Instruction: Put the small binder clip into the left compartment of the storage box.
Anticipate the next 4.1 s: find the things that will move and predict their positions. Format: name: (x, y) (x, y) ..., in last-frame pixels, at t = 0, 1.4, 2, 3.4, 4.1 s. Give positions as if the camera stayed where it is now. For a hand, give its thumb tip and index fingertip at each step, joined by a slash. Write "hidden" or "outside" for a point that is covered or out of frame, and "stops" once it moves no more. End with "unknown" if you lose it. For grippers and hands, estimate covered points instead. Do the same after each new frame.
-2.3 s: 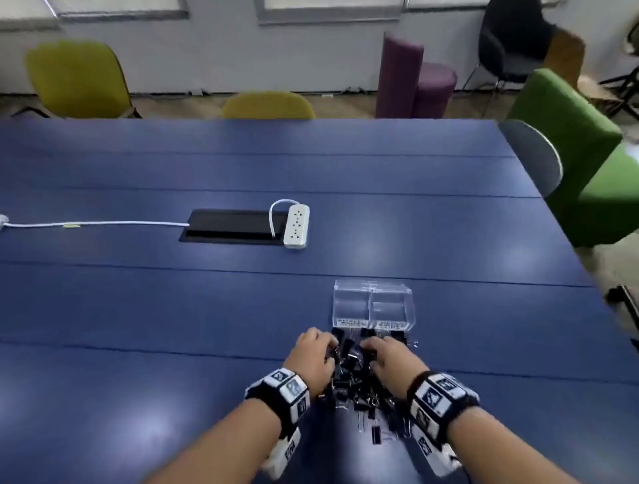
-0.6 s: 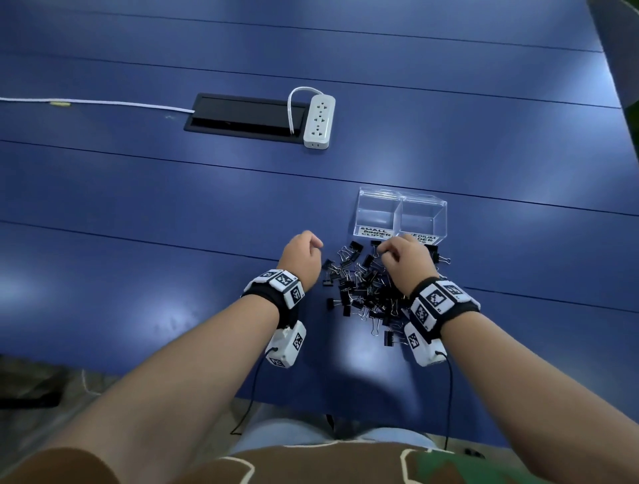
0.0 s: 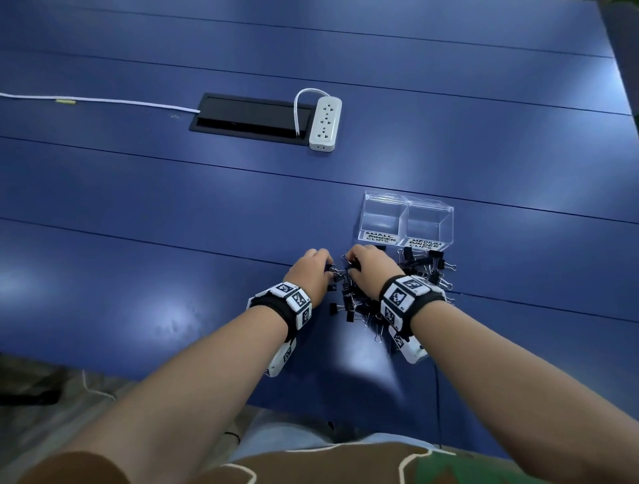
left hand: (330, 272)/(330, 265) (329, 273)/(337, 266) (338, 281)/(337, 273) (335, 291)/(335, 289) (337, 283)/(335, 280)
right hand: (352, 268)/(350, 259) (372, 250)/(363, 250) (372, 263)/(365, 256) (384, 225)/(381, 226) (380, 280)/(369, 275)

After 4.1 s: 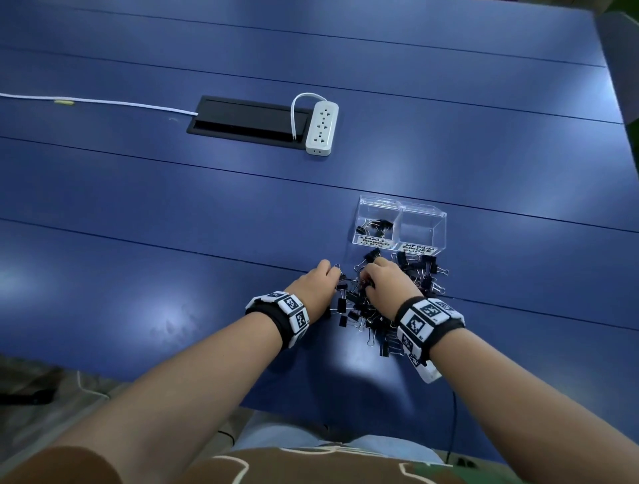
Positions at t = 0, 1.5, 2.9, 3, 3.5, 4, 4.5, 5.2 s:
left hand: (331, 287)/(329, 284) (336, 283)/(339, 274) (341, 286)/(339, 280) (339, 283)/(337, 279) (331, 290)/(336, 280) (332, 283)/(330, 280) (363, 224)/(367, 223) (328, 314)/(326, 302)
right hand: (373, 284)/(363, 279) (361, 284)/(369, 280) (377, 277)/(376, 273) (376, 275)/(377, 272) (382, 282)/(381, 280) (383, 253)/(384, 250) (392, 274)/(387, 273) (358, 307)/(347, 296)

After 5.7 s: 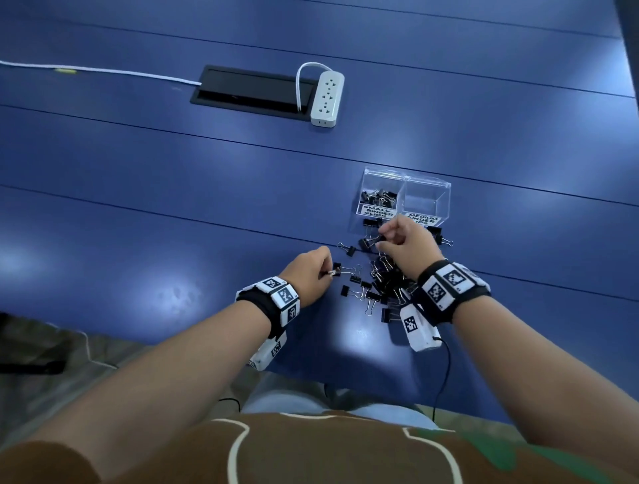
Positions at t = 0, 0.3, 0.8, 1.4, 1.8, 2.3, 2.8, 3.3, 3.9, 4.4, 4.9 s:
left hand: (327, 276)/(327, 272) (336, 275)/(338, 282) (351, 295)/(346, 281) (345, 245)/(338, 245) (386, 191)/(386, 187) (353, 256)/(353, 245) (345, 249)/(343, 243) (373, 240)/(360, 235) (347, 242)/(334, 234) (365, 269)/(363, 255) (372, 237)/(360, 233)
right hand: (380, 245)/(382, 237) (375, 260)/(379, 265) (369, 283)/(367, 276) (363, 282)/(367, 272) (373, 275)/(370, 271) (371, 274)/(368, 269) (391, 188)/(388, 187) (390, 263)/(387, 259) (384, 242)/(379, 232) (373, 251)/(375, 242) (393, 179)/(399, 182)

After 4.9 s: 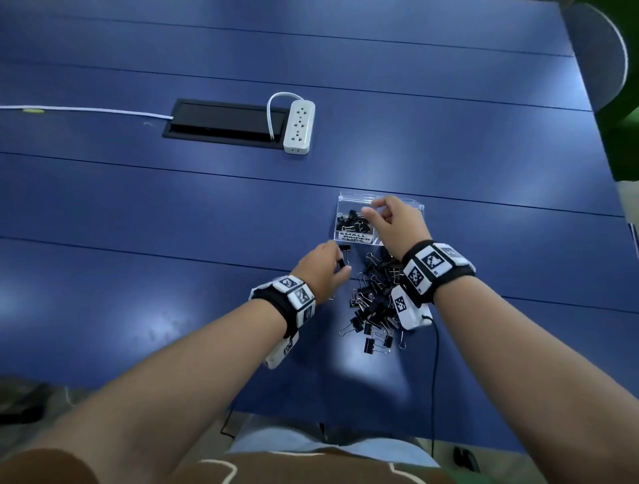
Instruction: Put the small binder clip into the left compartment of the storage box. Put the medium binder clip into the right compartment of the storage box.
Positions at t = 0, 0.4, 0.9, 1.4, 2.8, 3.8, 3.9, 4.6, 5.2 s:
left hand: (349, 265)/(338, 261) (368, 216)/(364, 209) (377, 274)/(384, 263) (367, 271)/(373, 265) (387, 270)/(385, 259) (364, 280)/(364, 275) (375, 293)/(376, 284) (391, 294)/(387, 281) (346, 252)/(347, 255)
right hand: (365, 207)/(372, 209) (392, 281)/(390, 271) (406, 274)/(402, 260) (401, 270)/(390, 258) (442, 275)/(434, 274) (414, 272)/(410, 269) (425, 271)/(415, 274) (398, 297)/(403, 289) (365, 213)/(363, 214)

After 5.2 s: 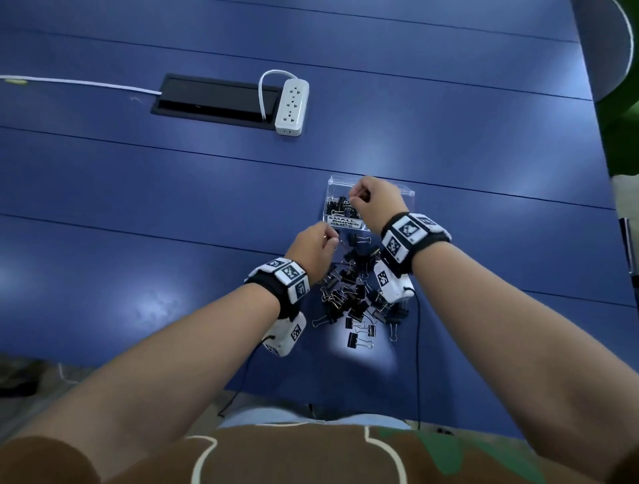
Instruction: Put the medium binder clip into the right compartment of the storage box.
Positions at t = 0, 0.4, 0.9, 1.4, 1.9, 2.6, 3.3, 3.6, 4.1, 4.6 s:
left hand: (334, 236)/(335, 239) (338, 192)/(339, 194) (340, 216)/(349, 208) (327, 272)/(330, 260) (320, 277)/(326, 274) (328, 298)/(327, 288) (314, 293)/(316, 290) (316, 253)/(322, 252) (330, 214)/(339, 213) (334, 320)/(333, 305)
right hand: (355, 197)/(352, 198) (372, 220)/(364, 220) (371, 277)/(362, 265) (350, 280)/(351, 272) (355, 274)/(344, 261) (342, 296)/(348, 297) (340, 287)/(350, 280) (351, 268)/(364, 275) (369, 214)/(367, 214) (359, 261)/(352, 263)

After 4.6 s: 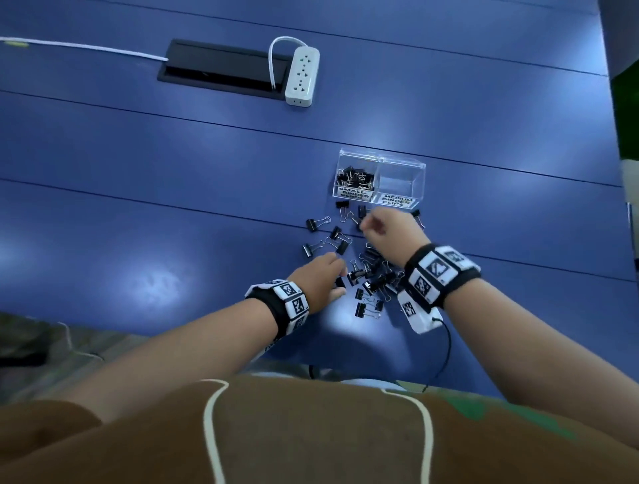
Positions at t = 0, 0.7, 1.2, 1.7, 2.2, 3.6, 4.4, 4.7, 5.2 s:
black binder clip: (360, 310) (360, 310) (356, 292) (355, 303) stops
left hand: (344, 288)/(342, 275) (347, 270)/(351, 259) (354, 284)/(354, 279) (347, 278)/(349, 274) (362, 261)/(373, 255) (369, 261)/(363, 256) (370, 161)/(368, 156) (364, 208)/(371, 203) (343, 238)/(356, 223)
right hand: (370, 230)/(363, 232) (386, 308)/(384, 302) (388, 289)/(390, 291) (435, 270)/(442, 280) (411, 278)/(415, 278) (390, 201)/(392, 195) (397, 249)/(389, 236) (400, 238)/(394, 233) (413, 244)/(404, 230)

